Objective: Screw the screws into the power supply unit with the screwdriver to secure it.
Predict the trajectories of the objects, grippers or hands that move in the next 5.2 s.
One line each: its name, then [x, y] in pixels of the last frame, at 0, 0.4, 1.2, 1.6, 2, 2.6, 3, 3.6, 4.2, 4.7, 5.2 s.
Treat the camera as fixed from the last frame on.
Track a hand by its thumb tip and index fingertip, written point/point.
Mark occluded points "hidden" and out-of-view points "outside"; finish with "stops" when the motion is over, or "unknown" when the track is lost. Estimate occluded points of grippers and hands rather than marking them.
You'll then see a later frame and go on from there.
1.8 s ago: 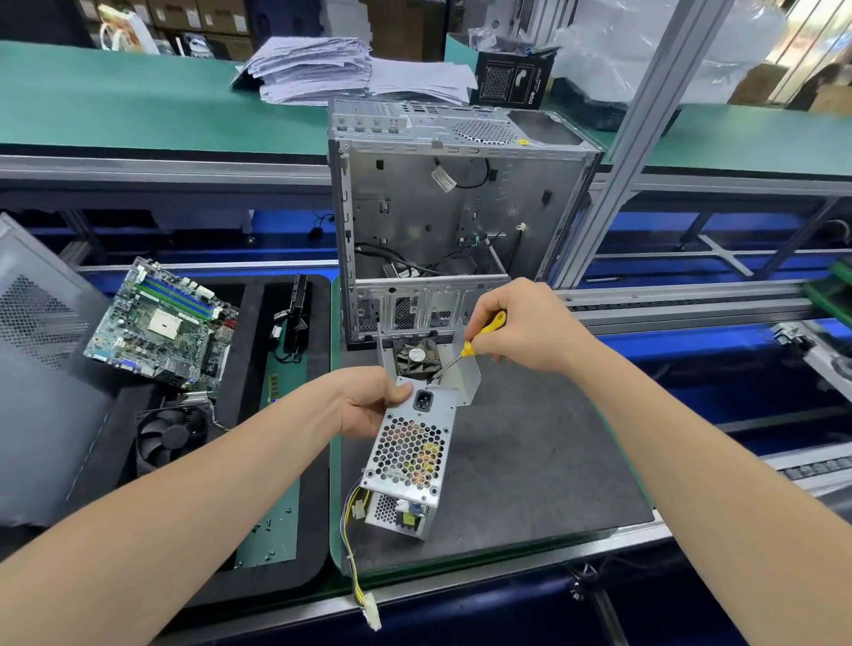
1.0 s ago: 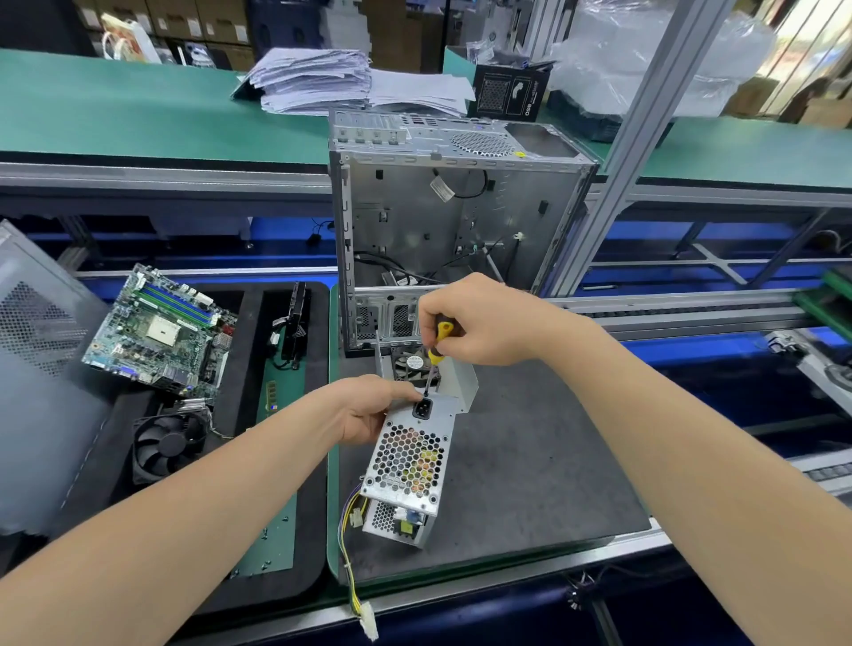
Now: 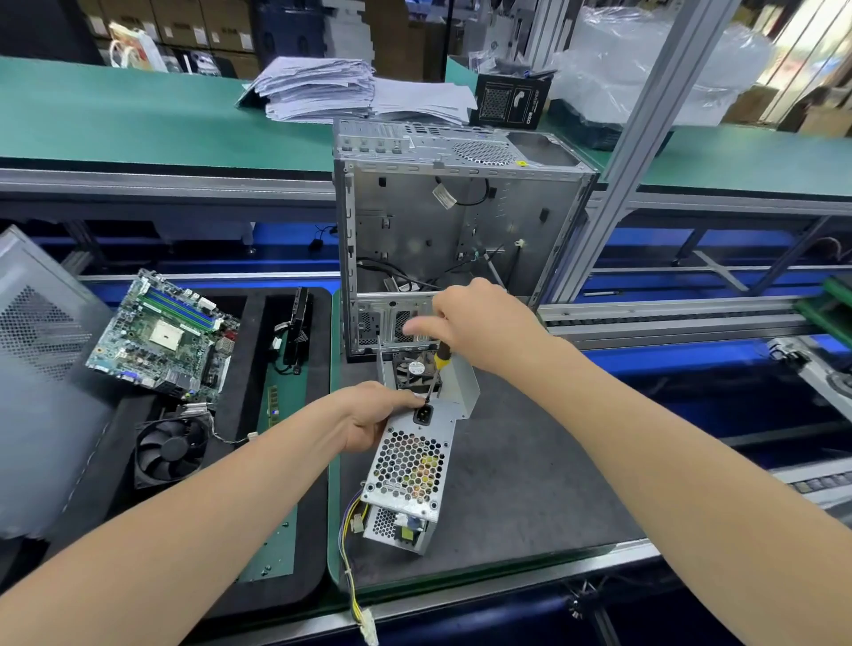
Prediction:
right hand: [404, 325]/[461, 336] [456, 340]/[431, 355] [442, 362]/[433, 369] [413, 355]/[432, 351] [408, 332]/[463, 329] [405, 348]/[433, 337] [433, 357]/[424, 355] [405, 328]/[446, 343] [415, 349]/[433, 345] [434, 357]/[432, 353] [416, 329]/[443, 332]

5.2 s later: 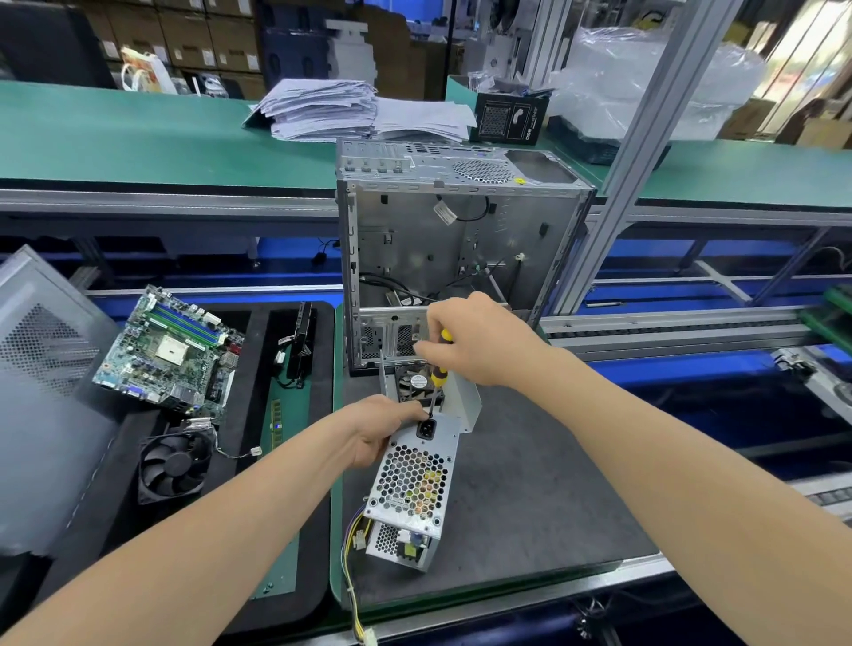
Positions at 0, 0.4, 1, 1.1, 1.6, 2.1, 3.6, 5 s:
yellow and black screwdriver: [438, 378] [437, 379] [453, 337] [456, 320] [402, 366] [317, 427] [344, 445] [300, 410]
silver power supply unit: [411, 487] [412, 488] [425, 486] [433, 484] stops
left hand: [427, 420]/[428, 427] [428, 419]/[426, 427] [425, 423]/[427, 427] [427, 421]/[430, 425] [343, 398]/[344, 401] [222, 480]/[242, 475] [206, 461]/[234, 435] [264, 395]/[274, 393]
right hand: [417, 344]/[444, 347] [419, 342]/[438, 350] [452, 297]/[462, 330] [463, 293]/[463, 326] [398, 372]/[393, 370] [322, 443]/[327, 439] [259, 488]/[261, 487] [305, 427]/[304, 416]

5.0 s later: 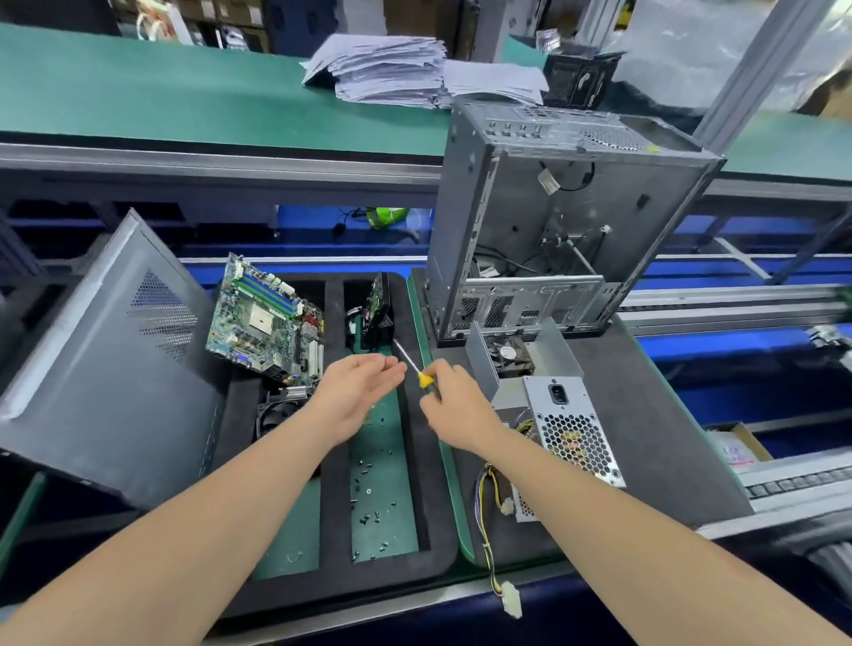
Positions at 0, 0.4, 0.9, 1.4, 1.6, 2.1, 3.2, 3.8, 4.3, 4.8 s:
yellow and black screwdriver: [425, 378] [475, 355] [590, 346] [657, 332] [648, 336] [633, 357] [614, 369] [608, 373] stops
left hand: [384, 364]/[389, 362] [417, 326]/[423, 325] [506, 335]/[513, 333] [554, 372]/[558, 373] [540, 380]/[561, 375] [546, 414]/[539, 410] [561, 413]/[558, 411] stops
right hand: [429, 396]/[424, 384] [485, 368]/[472, 359] [603, 353]/[594, 336] [660, 309]/[658, 317] [652, 314]/[650, 319] [628, 327]/[632, 332] [579, 341]/[638, 352] [589, 358]/[597, 355] [605, 367]/[595, 371] [575, 340]/[606, 347]

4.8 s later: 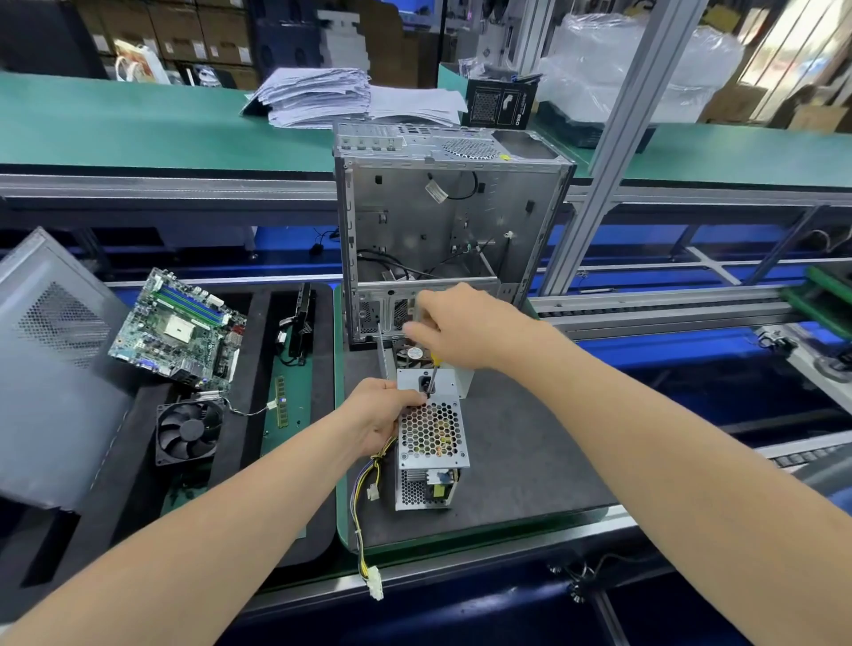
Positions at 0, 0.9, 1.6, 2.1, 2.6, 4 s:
right hand: [406, 327]/[437, 333] [438, 350]/[428, 348] [440, 347]/[426, 353] [438, 353]/[424, 352] [401, 316]/[454, 335] [397, 329]/[437, 341]

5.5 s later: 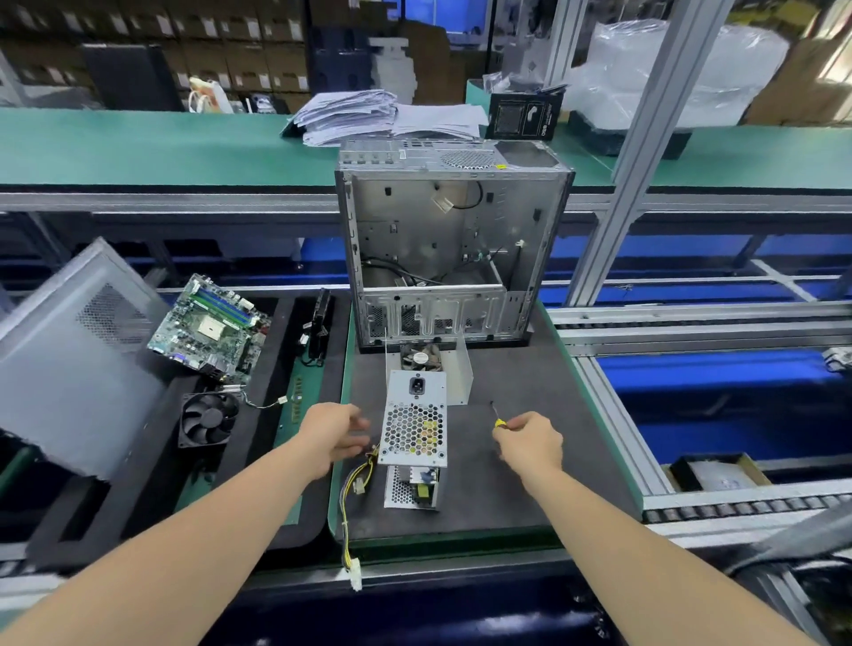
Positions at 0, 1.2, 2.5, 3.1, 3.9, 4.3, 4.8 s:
yellow and black screwdriver: [502, 425] [477, 443] stops
silver power supply unit: [414, 437] [421, 439] [393, 449] stops
small black fan with white hub label: [421, 357] [421, 357] [421, 357] [418, 356] [415, 354] [409, 357] [412, 316]
left hand: [354, 412]/[358, 414] [365, 492]/[342, 471] [373, 379]/[367, 388] [424, 344]/[426, 340] [392, 363]/[397, 357] [394, 378]/[397, 359] [392, 382]/[388, 363]
right hand: [496, 431]/[506, 428] [403, 392]/[423, 382] [421, 451]/[443, 459] [443, 385]/[448, 385] [419, 369]/[430, 337] [412, 369]/[420, 339] [405, 340]/[419, 305]

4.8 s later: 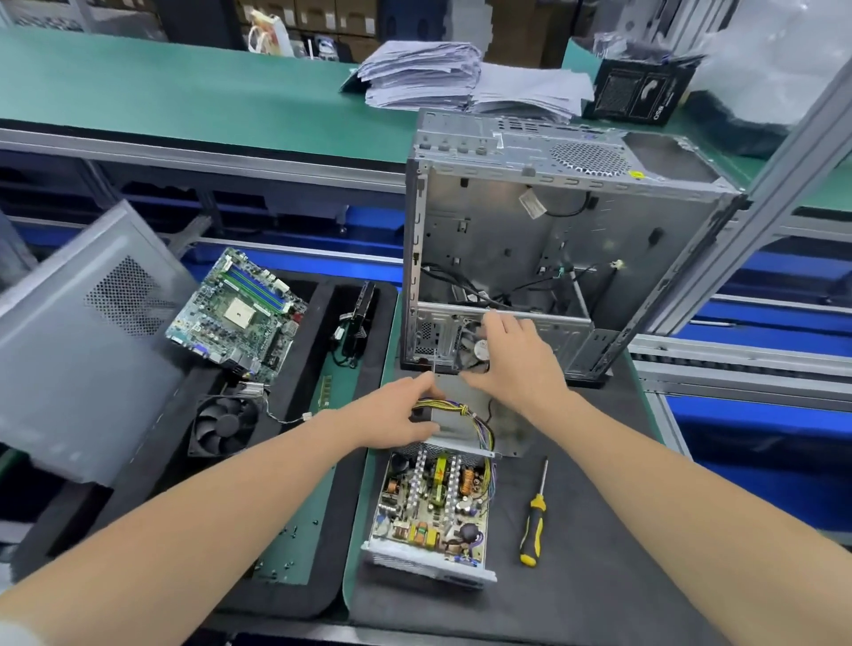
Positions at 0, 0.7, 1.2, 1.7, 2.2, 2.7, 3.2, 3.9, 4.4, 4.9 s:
small black fan with white hub label: [477, 349] [514, 370] [494, 404] [498, 432] [452, 481] [434, 514] [404, 534] [406, 550] stops
left hand: [441, 428]/[439, 402] [451, 393]/[469, 360] [465, 415]/[499, 359] [497, 478]/[492, 408] [445, 443]/[459, 453] [416, 488]/[428, 479] [407, 512]/[422, 499] [400, 539]/[423, 528] [382, 529]/[396, 535] [422, 529]/[431, 522]
right hand: [462, 375]/[486, 335] [511, 357]/[556, 360] [503, 376]/[493, 389] [516, 402]/[458, 428] [520, 450]/[502, 435] [473, 446]/[470, 450] [453, 478]/[467, 472] [447, 511]/[470, 493] [437, 535]/[450, 515] [476, 517]/[482, 509]

